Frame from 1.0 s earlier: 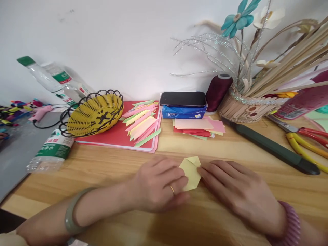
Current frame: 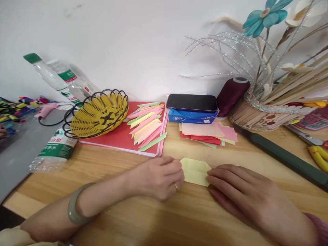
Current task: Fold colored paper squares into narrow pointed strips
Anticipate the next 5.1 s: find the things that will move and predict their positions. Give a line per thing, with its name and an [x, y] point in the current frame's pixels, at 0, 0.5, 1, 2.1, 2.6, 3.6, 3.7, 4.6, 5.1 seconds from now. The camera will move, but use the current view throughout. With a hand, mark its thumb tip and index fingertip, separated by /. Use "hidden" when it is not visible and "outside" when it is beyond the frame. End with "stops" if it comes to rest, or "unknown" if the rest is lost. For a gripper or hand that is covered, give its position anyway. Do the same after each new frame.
left hand: [181, 179]/[179, 180] [182, 171]/[182, 178] [182, 170]/[184, 178] [182, 172]/[182, 177] [179, 169]/[180, 175] [182, 174]/[182, 178] [180, 171]/[180, 180] [186, 179]/[189, 179] [185, 183]/[189, 180]
right hand: [215, 187]/[208, 182] [213, 186]/[208, 183] [212, 179]/[208, 181] [209, 171]/[214, 179] [208, 171]/[211, 178] [208, 170]/[211, 179] [208, 171]/[211, 179] [210, 170]/[212, 180] [211, 170]/[214, 178]

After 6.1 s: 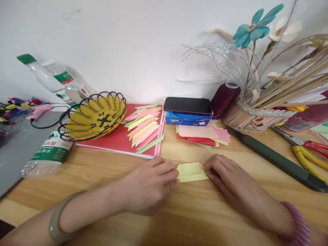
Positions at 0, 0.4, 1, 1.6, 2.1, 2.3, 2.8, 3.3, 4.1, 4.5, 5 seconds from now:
yellow folded paper: [192, 172] [186, 180] [199, 167] [198, 166] [198, 165] [198, 163] [197, 162] [197, 162] [189, 162] [195, 163] [196, 162]
left hand: [174, 189]/[175, 185] [183, 177]/[179, 162] [194, 176]/[192, 165] [188, 168]/[188, 168] [189, 167]/[188, 167] [187, 166]/[186, 168] [186, 161]/[188, 165] [183, 159]/[183, 163] [182, 163]/[185, 166] [188, 171]/[188, 170] [188, 176]/[193, 171]
right hand: [209, 171]/[207, 177] [212, 215]/[192, 208] [212, 178]/[208, 170] [216, 175]/[205, 168] [219, 175]/[210, 171] [217, 172]/[210, 171] [211, 164]/[211, 168] [211, 161]/[211, 167] [214, 175]/[194, 163] [215, 178]/[196, 164] [225, 181]/[202, 169]

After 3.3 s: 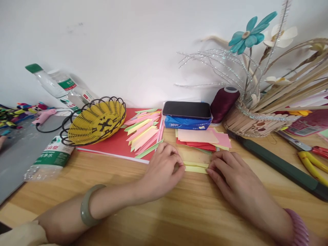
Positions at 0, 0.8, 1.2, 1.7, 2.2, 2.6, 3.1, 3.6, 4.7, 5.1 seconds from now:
yellow folded paper: [196, 167] [188, 168] [194, 169] [195, 168] [195, 169] [195, 169] [195, 168] [195, 170] [193, 174] [192, 173]
left hand: [182, 165]/[182, 168] [181, 168]/[184, 172] [187, 178]/[187, 176] [186, 183]/[192, 178] [184, 186]/[192, 178] [182, 187]/[190, 179] [183, 187]/[190, 179] [182, 185]/[191, 179] [187, 174]/[195, 170] [191, 176]/[192, 166]
right hand: [210, 167]/[211, 173] [213, 182]/[193, 169] [214, 185]/[195, 170] [225, 188]/[201, 176] [217, 184]/[198, 165] [219, 194]/[205, 164] [210, 206]/[194, 178] [210, 190]/[198, 162] [211, 188]/[198, 170] [202, 186]/[194, 170]

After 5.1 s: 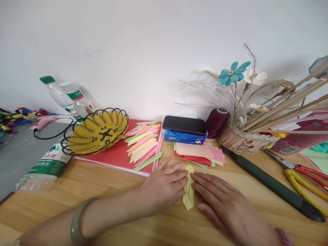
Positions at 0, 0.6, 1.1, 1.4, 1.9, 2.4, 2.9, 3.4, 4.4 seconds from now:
yellow folded paper: [189, 187] [189, 187] [188, 184] [192, 188] [194, 182] [193, 186] [196, 188] [196, 186] [194, 185]
left hand: [188, 190]/[189, 180] [189, 192]/[187, 177] [188, 192]/[190, 186] [182, 196]/[187, 190] [182, 202]/[186, 196] [183, 190]/[181, 192] [185, 192]/[185, 189] [185, 192]/[185, 189] [177, 195]/[185, 189]
right hand: [198, 202]/[190, 185] [196, 197]/[192, 182] [194, 199]/[190, 179] [200, 204]/[198, 186] [214, 198]/[201, 191] [213, 201]/[199, 194] [215, 203]/[204, 197] [212, 201]/[203, 195] [208, 207]/[195, 191]

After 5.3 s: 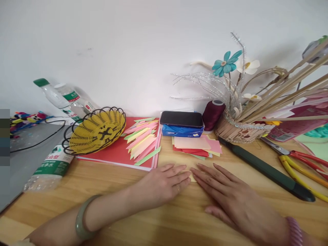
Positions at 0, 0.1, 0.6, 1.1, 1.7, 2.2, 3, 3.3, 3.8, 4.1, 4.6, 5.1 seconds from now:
yellow folded paper: [192, 176] [192, 177] [191, 176] [193, 176] [191, 173] [190, 173] [191, 174] [194, 178] [197, 173] [197, 175] [195, 178] [202, 187]
left hand: [181, 187]/[190, 181] [179, 188]/[189, 182] [168, 183]/[185, 182] [182, 186]/[184, 184] [184, 171]/[182, 173] [180, 168]/[182, 171] [184, 175]/[182, 173] [186, 176]/[184, 178] [185, 175]/[183, 174] [185, 174]/[182, 176] [195, 186]/[193, 177] [202, 192]/[201, 191]
right hand: [204, 205]/[192, 175] [206, 207]/[193, 176] [213, 208]/[199, 176] [215, 194]/[200, 179] [202, 176]/[199, 178] [202, 169]/[201, 173] [205, 171]/[204, 177] [208, 178]/[207, 184] [213, 176]/[212, 175] [211, 178]/[210, 179] [216, 181]/[212, 186] [216, 190]/[209, 191]

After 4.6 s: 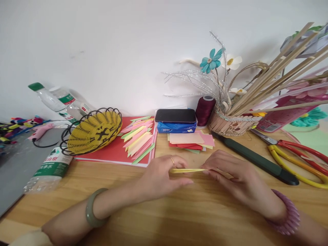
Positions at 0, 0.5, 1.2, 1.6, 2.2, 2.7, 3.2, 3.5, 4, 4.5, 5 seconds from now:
yellow folded paper: [190, 170] [195, 177] [186, 184] [190, 178] [159, 156] [148, 147] [139, 140] stops
left hand: [189, 176]/[187, 169] [193, 180]/[193, 180] [173, 184]/[177, 188] [159, 160]/[161, 168] [147, 157]/[147, 163] [162, 145]/[164, 144] [182, 162]/[184, 163] [182, 161]/[185, 162] [182, 159]/[186, 159] [185, 159]/[187, 159] [187, 155]/[184, 156]
right hand: [207, 170]/[204, 175] [207, 178]/[200, 179] [200, 184]/[201, 194] [208, 178]/[210, 188] [226, 181]/[223, 183] [196, 158]/[196, 163] [196, 157]/[196, 163] [199, 157]/[197, 163] [199, 158]/[196, 163] [196, 156]/[197, 162] [199, 161]/[199, 164]

